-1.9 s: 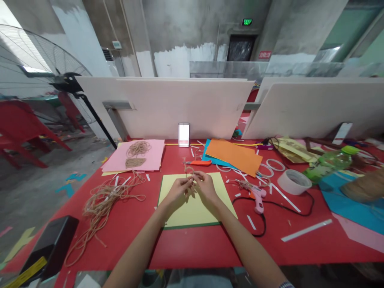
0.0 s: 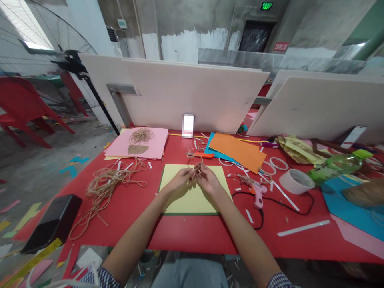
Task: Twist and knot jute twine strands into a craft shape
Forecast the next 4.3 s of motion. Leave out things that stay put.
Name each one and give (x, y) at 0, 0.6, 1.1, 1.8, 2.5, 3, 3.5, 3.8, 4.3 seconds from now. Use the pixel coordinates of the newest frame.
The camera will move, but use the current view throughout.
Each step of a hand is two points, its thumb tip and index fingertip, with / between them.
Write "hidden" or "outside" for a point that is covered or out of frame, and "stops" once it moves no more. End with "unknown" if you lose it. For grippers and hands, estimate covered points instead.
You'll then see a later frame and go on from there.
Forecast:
left hand: (198, 170)/(195, 178) (200, 172)/(195, 181) (200, 172)/(196, 179) (193, 168)/(185, 179) (179, 155)/(179, 166) (180, 157)/(179, 169) (178, 162)/(178, 165) (174, 159)/(175, 164) (187, 163)/(189, 159)
right hand: (198, 164)/(199, 164) (199, 164)/(201, 165) (198, 163)/(195, 165) (213, 155)/(213, 159) (222, 151)/(215, 160) (221, 153)/(222, 158) (217, 157)/(216, 157) (219, 157)/(218, 157) (204, 159)/(203, 159)

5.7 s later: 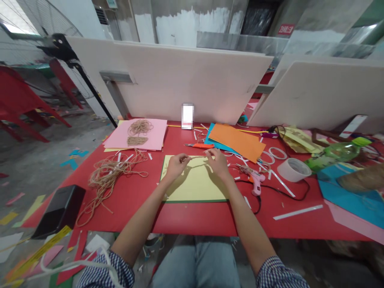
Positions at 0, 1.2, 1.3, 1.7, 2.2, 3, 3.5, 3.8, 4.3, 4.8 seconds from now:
left hand: (191, 157)/(189, 161) (193, 159)/(191, 162) (194, 160)/(191, 164) (193, 157)/(190, 161) (189, 158)/(190, 159) (182, 156)/(182, 162) (192, 158)/(192, 165) (193, 156)/(193, 158) (191, 160)/(193, 164) (193, 161)/(191, 168)
right hand: (206, 150)/(204, 155) (195, 156)/(197, 162) (196, 156)/(197, 161) (212, 148)/(210, 154) (201, 155)/(201, 162) (219, 144)/(219, 154) (225, 142)/(221, 151) (205, 148)/(201, 154) (196, 157)/(197, 161) (197, 159)/(196, 161)

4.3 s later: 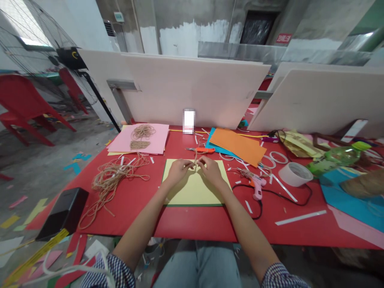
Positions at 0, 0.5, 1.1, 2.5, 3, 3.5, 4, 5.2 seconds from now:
twisted jute twine strand: (196, 161) (196, 161) (195, 158) (197, 160) (194, 159) (184, 159) (196, 163) (203, 165)
left hand: (192, 164)/(194, 168) (194, 165)/(192, 172) (194, 161)/(194, 170) (199, 163)/(196, 172) (194, 160)/(193, 167) (189, 157)/(187, 162) (201, 165)/(200, 169) (200, 168)/(194, 176)
right hand: (197, 161)/(197, 165) (198, 162)/(197, 165) (196, 162)/(197, 166) (198, 157)/(202, 168) (193, 165)/(193, 169) (188, 169)/(189, 176) (197, 157)/(194, 162) (206, 153)/(203, 160)

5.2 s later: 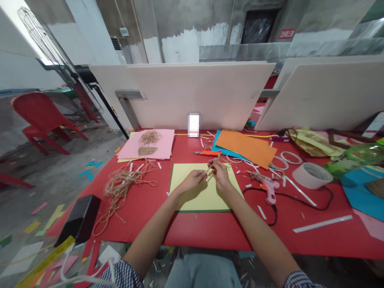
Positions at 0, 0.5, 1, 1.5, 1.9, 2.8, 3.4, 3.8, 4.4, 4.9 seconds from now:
twisted jute twine strand: (210, 169) (207, 166) (210, 162) (206, 159) (207, 160) (205, 158) (203, 159) (204, 159) (201, 165) (200, 166)
left hand: (208, 172)/(202, 180) (204, 169)/(199, 178) (195, 164)/(196, 168) (189, 157)/(189, 165) (188, 159)/(186, 165) (186, 160)/(187, 161) (186, 158)/(186, 162) (187, 160)/(187, 162) (197, 164)/(198, 170) (197, 163)/(197, 171)
right hand: (212, 156)/(210, 164) (213, 156)/(210, 160) (234, 151)/(226, 157) (228, 150)/(227, 154) (228, 153)/(230, 152) (225, 157)/(221, 161) (222, 156)/(220, 159) (223, 156)/(221, 159) (206, 166)/(205, 168) (205, 167)/(204, 169)

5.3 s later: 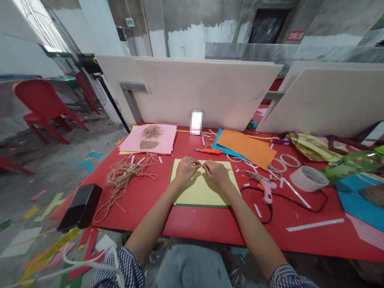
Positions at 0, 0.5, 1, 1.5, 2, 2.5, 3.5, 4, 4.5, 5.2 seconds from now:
twisted jute twine strand: (201, 164) (201, 161) (202, 161) (200, 160) (195, 157) (201, 157) (198, 162) (204, 164) stops
left hand: (201, 165)/(200, 166) (195, 159)/(196, 160) (196, 158)/(195, 165) (196, 158)/(195, 166) (182, 150)/(182, 158) (188, 153)/(187, 160) (182, 151)/(184, 156) (198, 164)/(199, 169) (199, 165)/(199, 171) (195, 162)/(194, 167)
right hand: (204, 165)/(203, 168) (206, 162)/(207, 169) (209, 162)/(209, 169) (206, 163)/(206, 168) (208, 159)/(208, 168) (215, 156)/(213, 161) (213, 160)/(212, 163) (209, 161)/(207, 169) (212, 161)/(211, 167) (214, 160)/(213, 163)

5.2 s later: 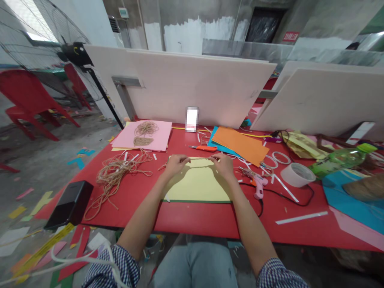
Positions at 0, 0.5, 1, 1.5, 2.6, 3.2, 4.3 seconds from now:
twisted jute twine strand: (198, 158) (197, 157) (196, 158) (190, 148) (185, 150) (192, 149) (189, 149)
loose tangle of jute twine: (115, 173) (115, 173) (115, 173) (115, 173) (119, 173) (122, 184) (126, 184)
left hand: (190, 158)/(189, 164) (190, 157)/(189, 164) (186, 159)/(185, 163) (176, 152)/(176, 153) (171, 152)/(171, 149) (183, 163)/(182, 164) (173, 155)/(174, 157)
right hand: (209, 157)/(208, 160) (208, 154)/(207, 161) (218, 148)/(219, 160) (218, 149)/(217, 150) (196, 160)/(193, 154) (215, 148)/(212, 155) (208, 153)/(206, 157)

